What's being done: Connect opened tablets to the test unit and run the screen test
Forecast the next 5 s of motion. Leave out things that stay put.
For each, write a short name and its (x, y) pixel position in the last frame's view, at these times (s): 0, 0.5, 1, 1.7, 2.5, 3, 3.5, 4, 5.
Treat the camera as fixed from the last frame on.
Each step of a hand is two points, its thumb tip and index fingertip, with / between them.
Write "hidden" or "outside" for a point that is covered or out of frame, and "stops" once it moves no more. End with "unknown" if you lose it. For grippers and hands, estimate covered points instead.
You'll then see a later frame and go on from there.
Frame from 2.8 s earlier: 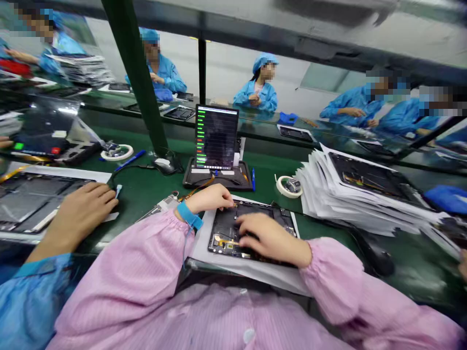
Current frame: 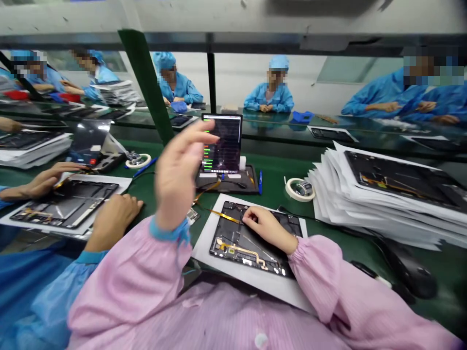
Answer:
black charging cable: hidden (325, 263) (327, 273) (335, 324) (309, 241) (311, 244) (316, 251) (306, 251) (302, 243)
right hand: (244, 219)/(245, 222) (337, 235)/(333, 229) (315, 273)/(312, 264) (326, 250)/(321, 244) (307, 241)/(301, 238) (310, 249)/(302, 242) (316, 252)/(308, 244) (307, 250)/(299, 245) (301, 246)/(299, 245)

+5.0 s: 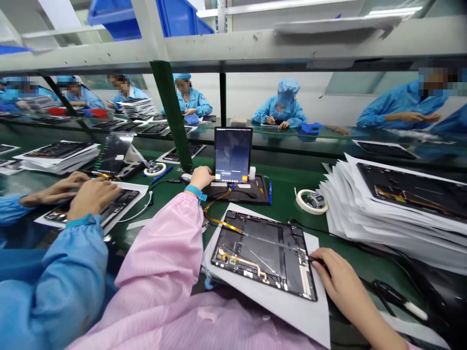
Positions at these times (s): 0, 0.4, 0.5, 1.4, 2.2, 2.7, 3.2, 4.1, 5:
black charging cable: (315, 259) (317, 259) (318, 260) (319, 261) (319, 269) hidden hidden hidden hidden
black cable with angled plug: (303, 226) (303, 226) (303, 226) (303, 226) (303, 226) (297, 229) (316, 223) (311, 265) (321, 263)
left hand: (217, 177)/(214, 174) (217, 174)/(217, 170) (224, 181)/(225, 172) (235, 175)/(237, 162) (285, 227)/(276, 229) (284, 227)/(272, 230) stops
right hand: (314, 262)/(312, 260) (314, 262)/(312, 259) (314, 263)/(312, 258) (315, 264)/(313, 259) (320, 269)/(314, 268) (312, 237)/(308, 222) (325, 234)/(315, 221) (313, 267)/(304, 259) (310, 272)/(305, 251)

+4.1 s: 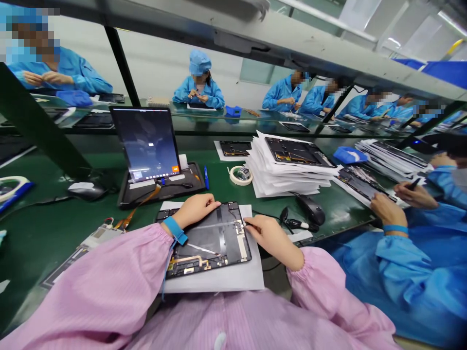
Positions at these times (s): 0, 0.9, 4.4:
black cable with angled plug: (247, 224) (253, 219) (252, 234)
right hand: (247, 226)/(241, 223) (246, 231)/(241, 216) (303, 202)/(308, 196)

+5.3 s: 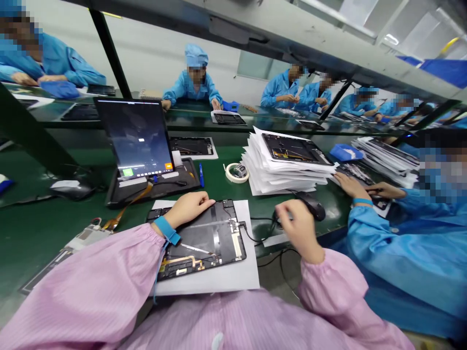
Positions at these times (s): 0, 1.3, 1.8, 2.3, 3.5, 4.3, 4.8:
black cable with angled plug: (250, 236) (250, 236) (250, 236) (250, 236) (241, 210) stops

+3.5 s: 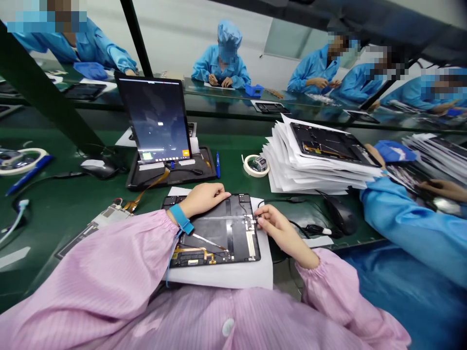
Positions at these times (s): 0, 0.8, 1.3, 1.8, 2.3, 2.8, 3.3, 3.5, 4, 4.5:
orange flex cable: hidden hidden hidden hidden hidden hidden (174, 211) (174, 211) (143, 196) (146, 195)
black cable with angled plug: (260, 209) (261, 208) (261, 208) (261, 208) (258, 219) (248, 198) stops
blue pen: (217, 164) (217, 164) (217, 164) (217, 164) (217, 164) (215, 165) (274, 168) (283, 200) (276, 201) (272, 205)
left hand: (231, 194)/(221, 199) (231, 194)/(221, 199) (231, 192)/(223, 196) (232, 193)/(223, 197) (231, 193)/(222, 196) (204, 163)/(203, 166) (147, 154)/(144, 155) (147, 153)/(137, 151) (190, 220)/(184, 216) (190, 225)/(182, 216)
right hand: (260, 219)/(257, 215) (342, 205)/(342, 202) unknown

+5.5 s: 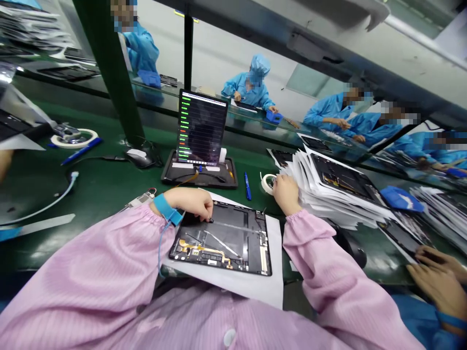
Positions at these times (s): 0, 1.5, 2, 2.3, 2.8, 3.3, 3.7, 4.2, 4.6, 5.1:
opened black tablet on white paper: (283, 158) (283, 158) (273, 151) (267, 124) (255, 172) (232, 236) stops
orange flex cable: hidden (203, 171) (204, 173) (205, 171) (189, 155) (180, 173) (173, 189) stops
left hand: (208, 218)/(206, 224) (211, 165)/(213, 167) (211, 167)/(214, 168) (210, 167)/(214, 168) (197, 154)/(198, 157) (217, 192)/(215, 193) (211, 218)/(212, 221) (210, 221)/(212, 224) (210, 222)/(213, 224) (215, 223)/(215, 225)

